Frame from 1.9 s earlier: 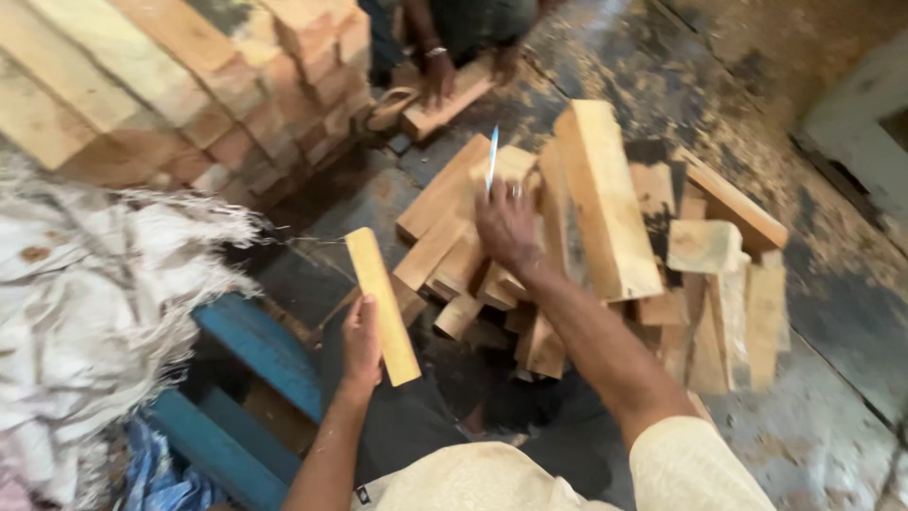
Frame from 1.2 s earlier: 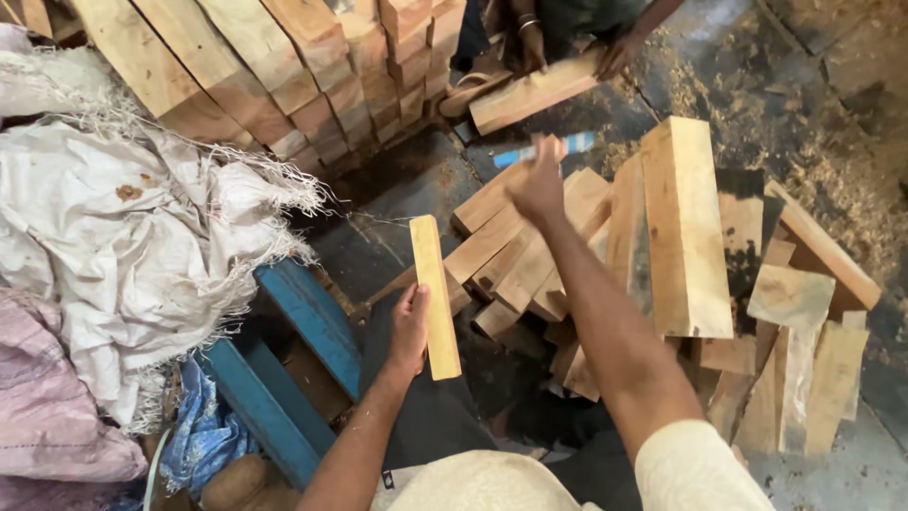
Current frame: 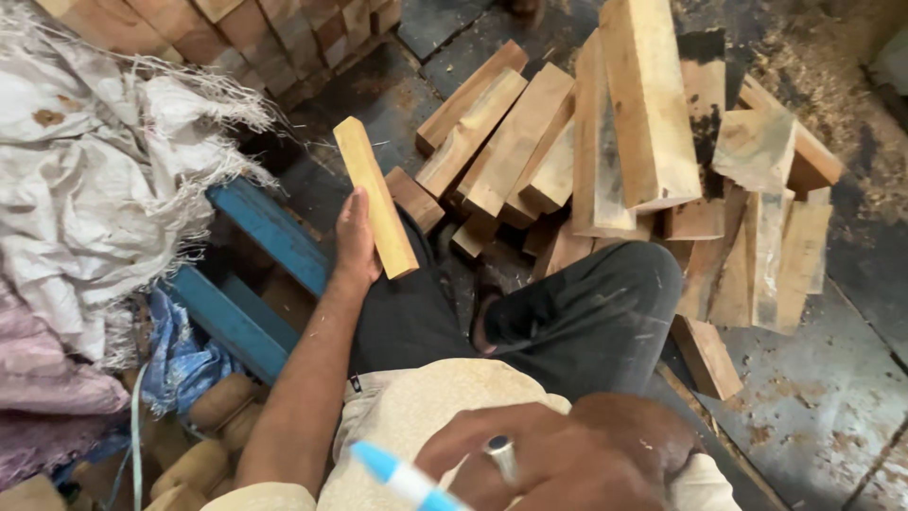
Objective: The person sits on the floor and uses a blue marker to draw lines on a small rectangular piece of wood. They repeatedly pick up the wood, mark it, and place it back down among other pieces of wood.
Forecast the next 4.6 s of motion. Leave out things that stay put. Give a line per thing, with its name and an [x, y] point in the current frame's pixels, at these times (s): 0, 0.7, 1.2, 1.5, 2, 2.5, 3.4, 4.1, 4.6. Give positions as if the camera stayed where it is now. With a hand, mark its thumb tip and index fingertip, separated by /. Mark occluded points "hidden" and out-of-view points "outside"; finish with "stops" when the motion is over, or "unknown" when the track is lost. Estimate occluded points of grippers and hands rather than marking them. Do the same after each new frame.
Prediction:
flat yellow wooden strip: [376, 197] [372, 202] [339, 200] [335, 203] [340, 204] [370, 125] [362, 168] [353, 175] [335, 199]
blue and white marker: [418, 488] [692, 208] [591, 22] outside outside [519, 92] [506, 134] [759, 72] outside
large pale wooden beam: outside outside outside [484, 66] [455, 57] [454, 107] [457, 132] [653, 147] [837, 122]
left hand: [360, 191]/[378, 189] [354, 193]/[375, 192] [316, 193]/[342, 191] [310, 194]/[338, 196] [316, 196]/[343, 200] [360, 130]/[375, 120] [345, 157]/[360, 146] [326, 166]/[356, 166] [315, 189]/[339, 194]
right hand: outside [696, 198]/[670, 180] [532, 20]/outside [492, 20]/outside [456, 34]/outside [440, 127]/[508, 68] [431, 160]/[481, 112] [809, 81]/[761, 39] outside

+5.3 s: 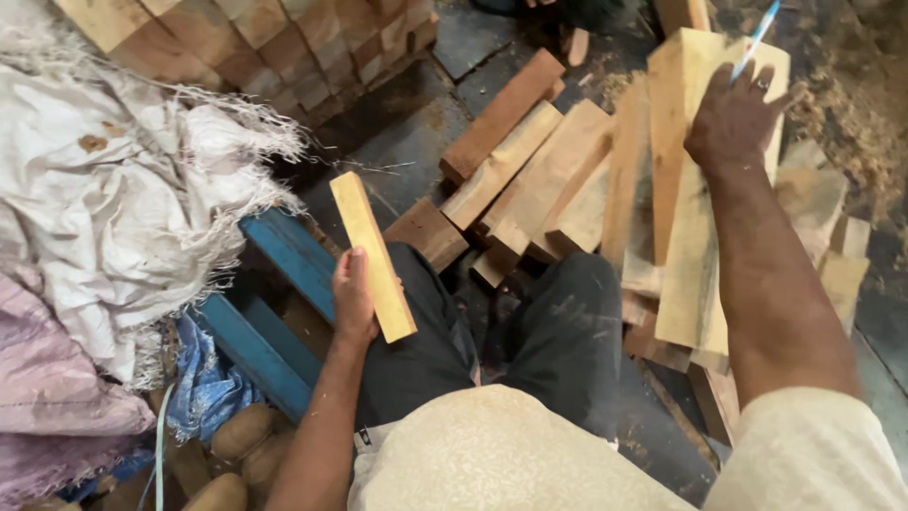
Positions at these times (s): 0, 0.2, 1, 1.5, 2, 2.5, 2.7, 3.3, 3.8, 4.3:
blue and white marker: [755, 41] [679, 55] [540, 153] [532, 135] [547, 10] [640, 141] [636, 131] [645, 107] [602, 30] [588, 56]
brown square-ended wooden block: hidden hidden hidden hidden hidden hidden hidden [549, 95] [525, 55] [510, 85]
right hand: [698, 123]/[739, 59] [654, 106]/[678, 39] [531, 146]/[538, 152] [519, 134]/[518, 139] outside [629, 119]/[606, 123] [623, 110]/[602, 116] [570, 77]/[631, 74] [524, 62]/outside [514, 99]/[571, 34]

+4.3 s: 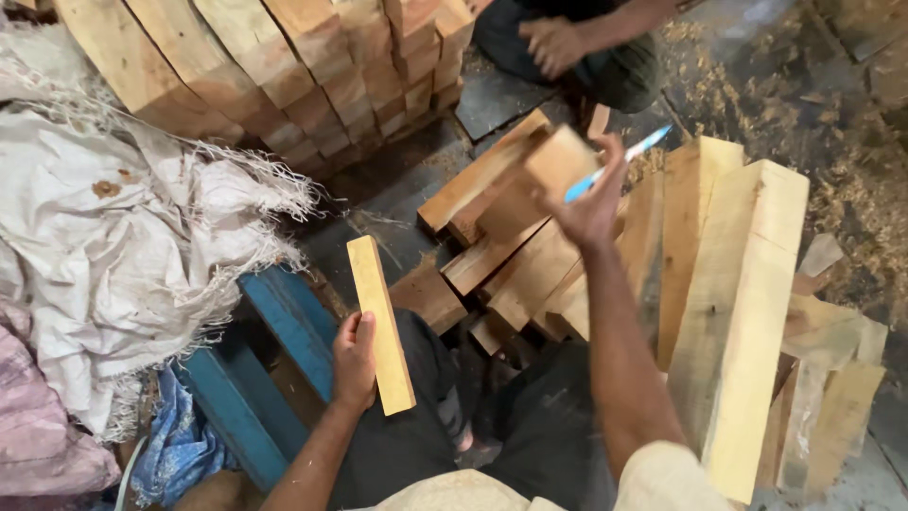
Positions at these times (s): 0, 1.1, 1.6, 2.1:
flat yellow wooden strip: [380, 325] [502, 299] [512, 298] [515, 300]
blue and white marker: [619, 163] [565, 302] [580, 301] [597, 273]
brown square-ended wooden block: [538, 186] [539, 304] stops
left hand: [370, 320]/[383, 319] [502, 288]/[507, 274] [514, 289]/[514, 278] [518, 292]/[518, 278]
right hand: [540, 192]/[603, 141] [500, 320]/[564, 277] [547, 309]/[565, 277] [582, 268]/[573, 253]

